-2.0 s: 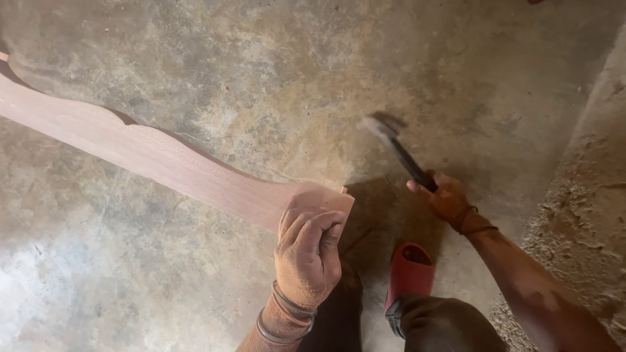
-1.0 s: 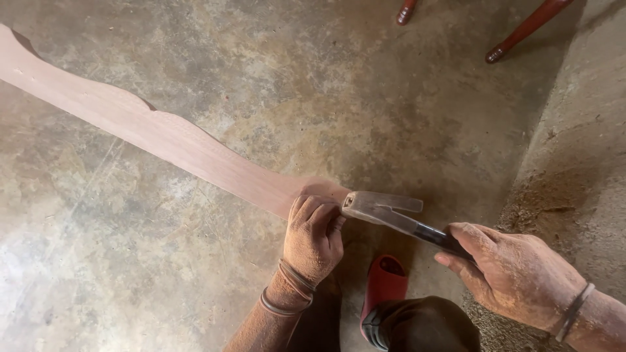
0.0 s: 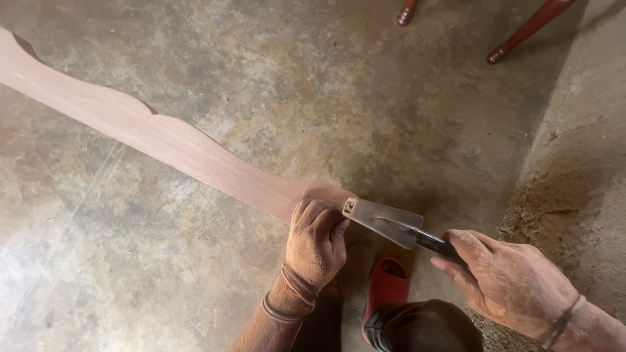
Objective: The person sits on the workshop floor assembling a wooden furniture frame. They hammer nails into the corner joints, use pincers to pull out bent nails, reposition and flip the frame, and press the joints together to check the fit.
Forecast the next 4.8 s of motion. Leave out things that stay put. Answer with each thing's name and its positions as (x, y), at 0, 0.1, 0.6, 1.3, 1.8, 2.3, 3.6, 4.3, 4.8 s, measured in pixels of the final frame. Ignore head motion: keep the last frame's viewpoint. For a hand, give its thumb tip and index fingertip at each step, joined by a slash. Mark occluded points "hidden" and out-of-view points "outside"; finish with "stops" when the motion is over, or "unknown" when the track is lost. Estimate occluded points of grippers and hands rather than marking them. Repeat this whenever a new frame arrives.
claw hammer with black handle: (403, 229) (410, 225) (402, 240) (371, 159) (368, 163) (371, 161) (414, 256) (403, 238) (404, 237)
left hand: (342, 220)/(343, 213) (342, 220)/(342, 215) (340, 222)/(342, 213) (335, 251)/(316, 214) (325, 269)/(298, 203) stops
right hand: (446, 273)/(456, 249) (448, 272)/(451, 243) (441, 275)/(446, 250) (363, 211)/(369, 189) (357, 217)/(358, 194) (357, 215)/(360, 191) (460, 293)/(461, 260) (434, 283)/(445, 257) (433, 285)/(437, 257)

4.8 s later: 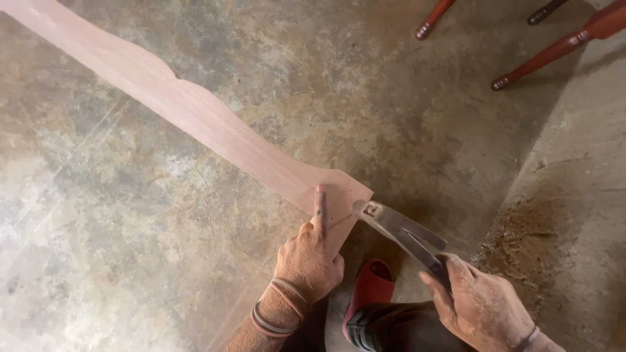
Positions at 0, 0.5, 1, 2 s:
claw hammer with black handle: (411, 240) (410, 238) (411, 243) (403, 250)
right hand: (435, 287)/(441, 262) (445, 301)/(441, 273) (430, 286)/(434, 264) (422, 273)/(435, 259)

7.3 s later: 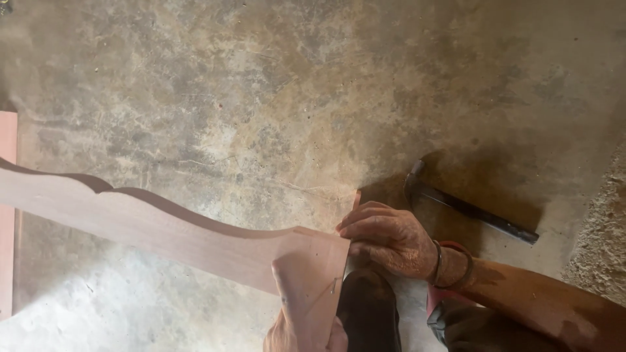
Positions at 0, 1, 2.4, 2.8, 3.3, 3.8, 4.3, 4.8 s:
claw hammer with black handle: (458, 203) (431, 190) (576, 316) (436, 274) (424, 261) (377, 194) (356, 201) (369, 190)
wooden frame with scalloped rail: (176, 235) (148, 247) (139, 251) (137, 251) (140, 249) (135, 255) (138, 256) (143, 248)
right hand: (353, 250)/(344, 235) (441, 213)/(450, 200) outside/(525, 319) outside/(485, 345) (449, 339)/(474, 319) (364, 244)/(365, 219) (344, 246)/(351, 227) (347, 237)/(354, 221)

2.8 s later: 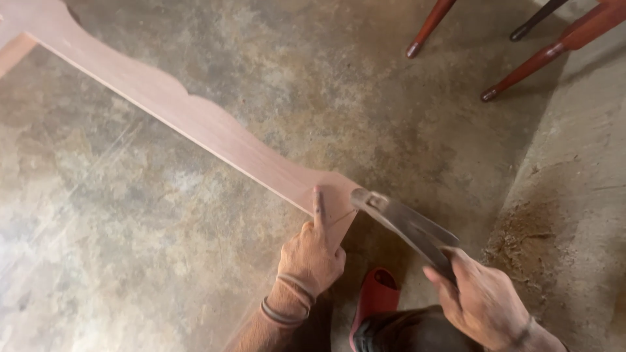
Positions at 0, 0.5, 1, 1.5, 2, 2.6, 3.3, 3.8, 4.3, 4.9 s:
claw hammer with black handle: (413, 231) (405, 226) (392, 171) (379, 171) (385, 170) (385, 169) (405, 217) (393, 239) (436, 223) (420, 256)
wooden frame with scalloped rail: (223, 140) (223, 140) (235, 136) (242, 136) (244, 134) (232, 135) (229, 133) (226, 134) (234, 138) (227, 133)
left hand: (333, 251)/(308, 189) (333, 249)/(314, 191) (337, 249)/(313, 184) (338, 245)/(312, 179) (331, 257)/(303, 189) (291, 314)/(270, 257) (342, 231)/(315, 180) (344, 234)/(317, 182) (358, 221)/(360, 180) (346, 191)/(359, 185)
right hand: (438, 280)/(443, 257) (418, 264)/(434, 253) (374, 201)/(379, 186) (356, 203)/(364, 192) (356, 200)/(364, 191) (363, 199)/(368, 188) (434, 260)/(429, 221) (421, 277)/(425, 246) (450, 266)/(455, 238) (451, 290)/(451, 257)

